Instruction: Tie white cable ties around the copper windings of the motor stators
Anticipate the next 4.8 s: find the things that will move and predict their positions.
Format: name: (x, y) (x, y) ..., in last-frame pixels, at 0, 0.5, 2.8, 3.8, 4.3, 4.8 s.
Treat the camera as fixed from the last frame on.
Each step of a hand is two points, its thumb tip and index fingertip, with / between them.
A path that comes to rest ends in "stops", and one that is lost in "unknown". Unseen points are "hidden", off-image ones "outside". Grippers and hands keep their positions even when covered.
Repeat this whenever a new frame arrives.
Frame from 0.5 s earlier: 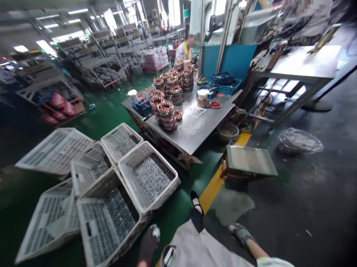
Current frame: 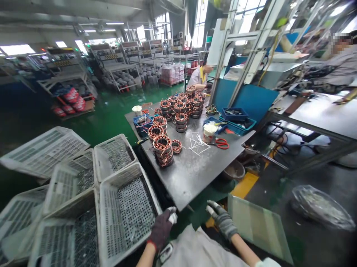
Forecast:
stack of copper-wound stators: (181, 122) (181, 122) (181, 122) (194, 132) (200, 135) (200, 135)
upright bundle of white ties: (210, 133) (210, 133) (217, 109) stops
small yellow cutter: hidden (219, 125) (219, 125) (225, 132) (229, 136) (226, 141)
right hand: (208, 209)/(205, 204) (193, 163)/(189, 159) (211, 112)/(211, 116) (221, 122)/(218, 122) (232, 133)/(227, 135) (228, 133)/(221, 134)

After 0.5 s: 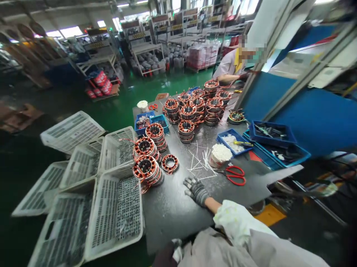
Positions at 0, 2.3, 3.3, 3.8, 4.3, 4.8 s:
stack of copper-wound stators: (186, 131) (186, 131) (198, 151) (204, 157) stops
upright bundle of white ties: (220, 156) (243, 120) (245, 118) stops
red-handled scissors: (233, 175) (233, 175) (233, 175) (233, 175) (233, 175) (240, 168)
small yellow cutter: (240, 143) (240, 143) (246, 158) (250, 168) (243, 173) (235, 178)
right hand: (187, 191)/(184, 183) (233, 123)/(232, 126) (244, 140)/(240, 139) (255, 168)/(246, 165) (249, 168)/(236, 164) (235, 174)/(230, 170)

